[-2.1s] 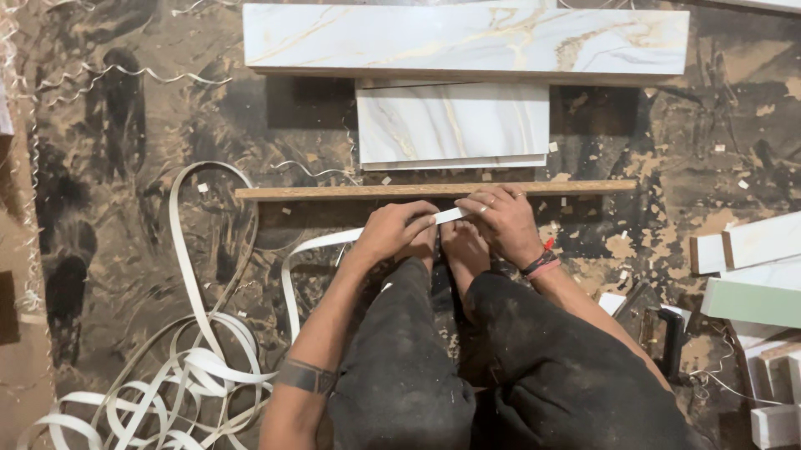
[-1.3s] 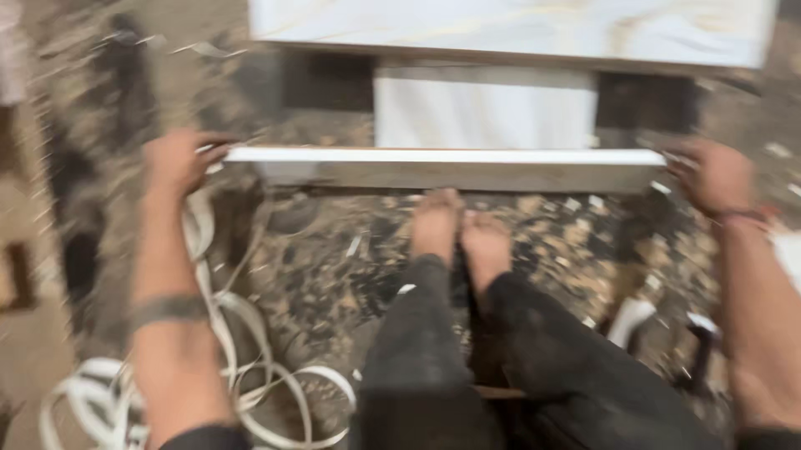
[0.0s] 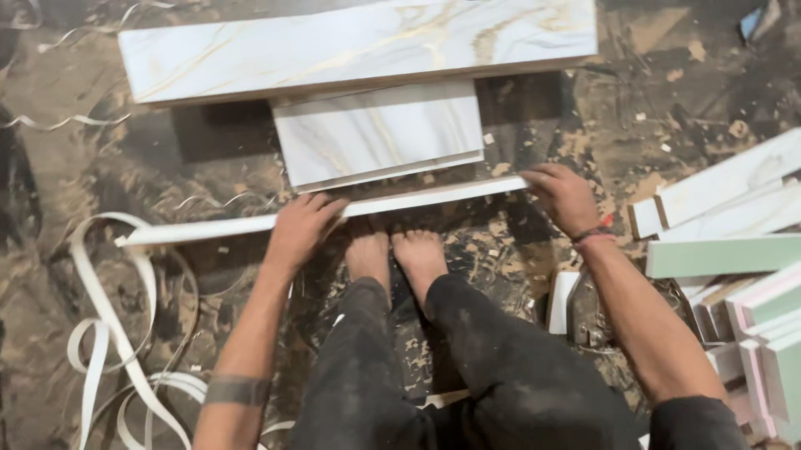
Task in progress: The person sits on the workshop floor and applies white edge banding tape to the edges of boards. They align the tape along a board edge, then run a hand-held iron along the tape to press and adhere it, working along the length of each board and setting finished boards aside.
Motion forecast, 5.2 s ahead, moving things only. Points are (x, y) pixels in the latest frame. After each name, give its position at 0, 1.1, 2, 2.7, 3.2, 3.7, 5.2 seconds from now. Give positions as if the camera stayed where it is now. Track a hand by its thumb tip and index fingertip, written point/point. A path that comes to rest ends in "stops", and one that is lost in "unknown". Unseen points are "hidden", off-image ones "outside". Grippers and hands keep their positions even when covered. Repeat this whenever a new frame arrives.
long narrow laminated board: (340, 212) (344, 216) (335, 217) (330, 217) (337, 216) (326, 222) (363, 214)
white edge banding tape: (213, 229) (283, 203) (272, 207) (256, 205) (224, 229) (220, 230) (257, 229)
dark clothes iron: (607, 312) (607, 312) (590, 263) (511, 171) (432, 182) (524, 170) (564, 161)
left hand: (343, 222)/(343, 201) (442, 200)/(457, 187) (437, 200)/(453, 189) (435, 198)/(441, 190) (371, 213)/(372, 203) (373, 216)/(368, 206) (392, 212)/(385, 203)
right hand: (530, 189)/(522, 174) (582, 196)/(591, 176) (608, 237)/(602, 241) (518, 141)/(527, 141) (434, 159)/(445, 157) (535, 130)/(543, 132) (580, 126)/(584, 125)

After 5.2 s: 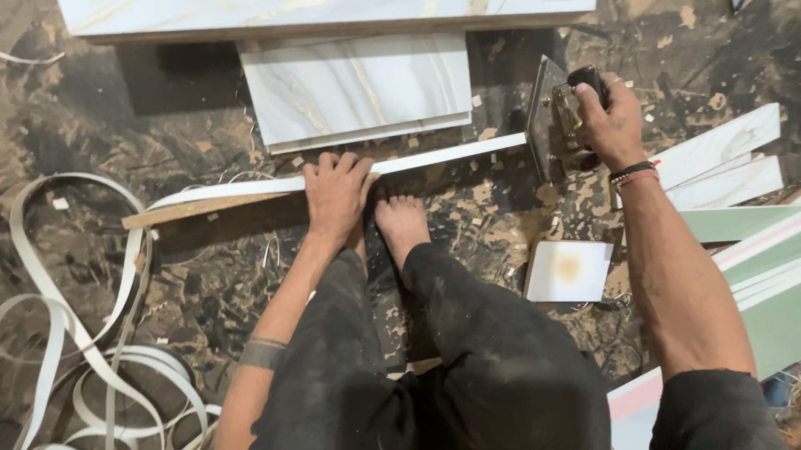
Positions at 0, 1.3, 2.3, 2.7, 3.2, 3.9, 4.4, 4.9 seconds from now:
long narrow laminated board: (344, 177) (362, 176) (352, 178) (351, 177) (357, 176) (342, 179) (341, 182) (349, 176)
white edge banding tape: (225, 190) (236, 192) (243, 188) (247, 185) (235, 185) stops
dark clothes iron: (561, 122) (606, 148) (560, 262) stops
left hand: (377, 175)/(368, 164) (378, 178)/(369, 166) (398, 175)/(395, 160) (399, 173)/(396, 159) (388, 181)/(385, 165) stops
right hand: (577, 86)/(580, 86) (624, 118)/(622, 120) (516, 146)/(525, 131) (521, 146)/(525, 130) (370, 142)/(399, 152) (474, 101)/(491, 124) (487, 142)/(476, 128) (383, 158)/(375, 126)

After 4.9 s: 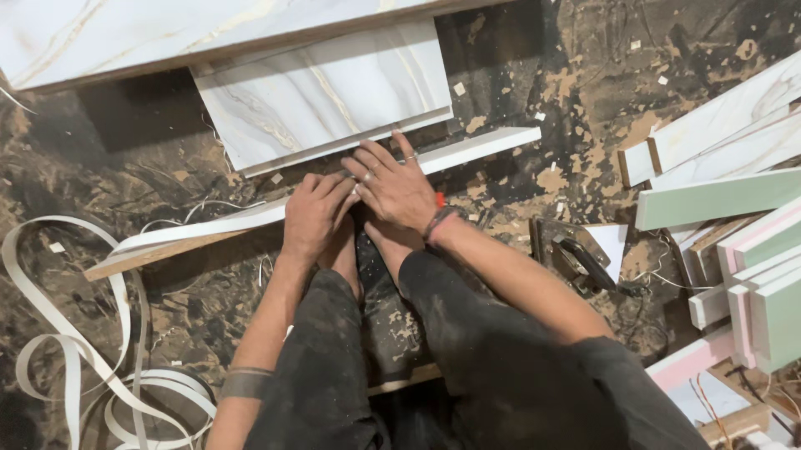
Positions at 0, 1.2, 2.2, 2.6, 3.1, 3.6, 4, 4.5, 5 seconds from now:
long narrow laminated board: (318, 202) (301, 211) (302, 211) (302, 208) (301, 207) (302, 207) (306, 205) (414, 175) (456, 168)
white edge banding tape: (194, 230) (190, 234) (192, 236) (189, 233) (187, 233) (184, 235) (180, 235) (167, 262) (218, 275)
left hand: (356, 198)/(352, 180) (357, 201)/(351, 185) (357, 200)/(351, 186) (357, 201)/(352, 185) (357, 201)/(352, 185) (354, 202)/(349, 185) (350, 203)/(345, 187) (307, 215)/(304, 195) (343, 210)/(338, 193)
right hand: (349, 181)/(336, 147) (540, 128)/(535, 130) (528, 132)/(525, 128) (542, 81)/(544, 92) (426, 123)/(452, 138) (452, 137)/(466, 130) (429, 169)/(437, 146) (500, 155)/(493, 137) (580, 253)/(590, 249)

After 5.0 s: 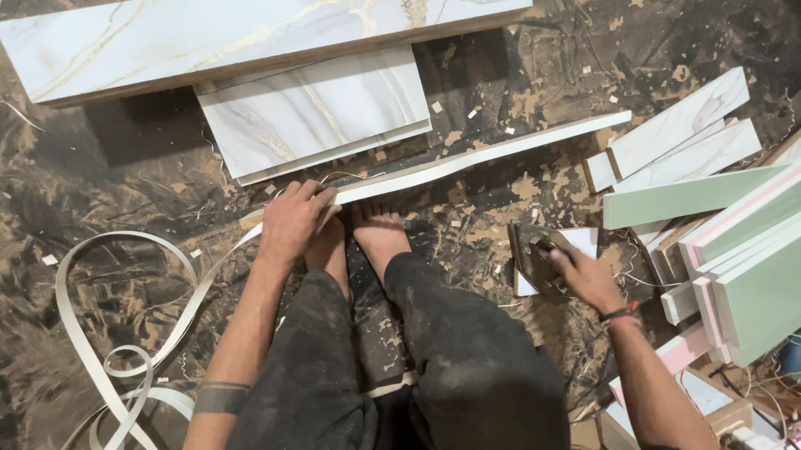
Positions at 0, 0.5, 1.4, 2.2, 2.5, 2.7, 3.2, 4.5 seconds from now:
long narrow laminated board: (436, 167) (439, 168) (419, 175) (412, 181) (397, 188) (372, 198) (391, 191) (402, 203)
white edge banding tape: (215, 267) (202, 262) (181, 288) (179, 285) (166, 283) (142, 288) (164, 291) (166, 333)
dark clothes iron: (541, 260) (547, 216) (373, 182) (478, 148) (359, 186) (322, 197) (459, 158) (410, 171)
left hand: (333, 208)/(329, 193) (313, 212)/(307, 195) (307, 214)/(303, 199) (306, 214)/(303, 199) (291, 220)/(286, 204) (266, 228)/(257, 211) (285, 227)/(274, 218) (292, 233)/(281, 221)
right hand: (554, 249)/(563, 246) (576, 192)/(573, 202) (361, 165)/(373, 153) (471, 156)/(474, 135) (347, 208)/(351, 179) (307, 223)/(311, 191) (453, 152)/(464, 132) (409, 165)/(416, 148)

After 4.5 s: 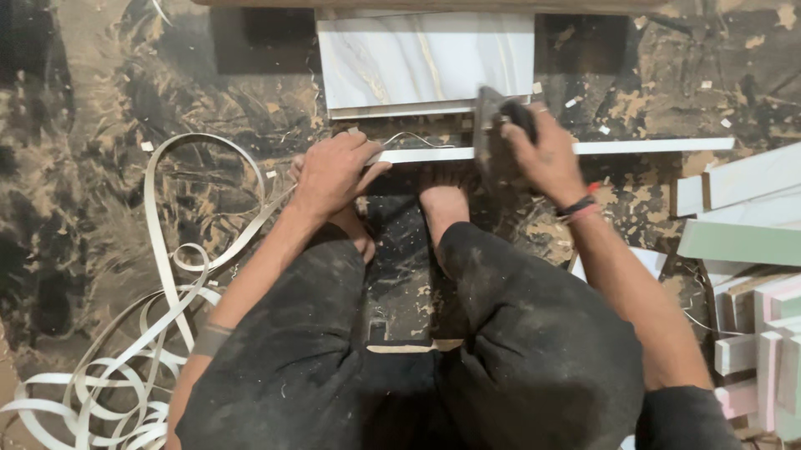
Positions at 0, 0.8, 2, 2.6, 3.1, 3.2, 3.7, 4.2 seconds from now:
long narrow laminated board: (519, 151) (488, 146) (433, 154) (430, 159) (425, 163) (427, 162) (430, 163) (441, 159)
white edge banding tape: (257, 225) (210, 147) (174, 159) (179, 174) (174, 187) (178, 189) (125, 264) (125, 264)
dark clothes iron: (503, 140) (565, 141) (321, 147) (294, 154) (295, 157) (298, 157) (304, 155) (382, 146)
left hand: (385, 167)/(377, 152) (356, 161)/(352, 149) (302, 157)/(298, 156) (309, 154)/(307, 155) (303, 152)/(302, 155) (304, 153)/(303, 155) (250, 185)/(232, 163) (314, 170)/(310, 147)
right hand: (511, 129)/(521, 115) (582, 121)/(586, 115) (325, 131)/(337, 120) (304, 135)/(316, 123) (305, 136)/(318, 126) (308, 135)/(321, 126) (310, 135)/(324, 120) (397, 131)/(409, 117)

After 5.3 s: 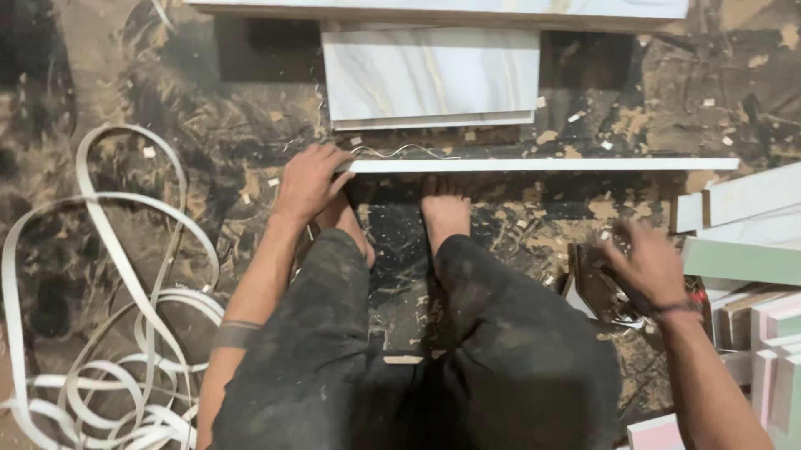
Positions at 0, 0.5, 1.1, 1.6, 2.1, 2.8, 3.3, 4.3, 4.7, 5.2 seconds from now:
long narrow laminated board: (516, 165) (509, 163) (508, 154) (520, 163) (511, 159) (519, 154) (514, 161) (517, 164) (527, 165) (535, 161)
left hand: (350, 177)/(349, 159) (353, 174)/(349, 160) (357, 172)/(353, 156) (426, 167)/(444, 139) (348, 181)/(345, 155) (352, 178)/(355, 144) (354, 179)/(353, 147) (351, 176)/(356, 136) (347, 177)/(348, 153) (401, 183)/(403, 144)
right hand: (592, 242)/(611, 232) (417, 166)/(421, 157) (398, 144)/(418, 151) (463, 138)/(466, 140) (388, 139)/(423, 152) (426, 157)/(433, 141) (510, 190)/(513, 143) (587, 178)/(597, 133) (566, 178)/(558, 156) (433, 155)/(451, 154)

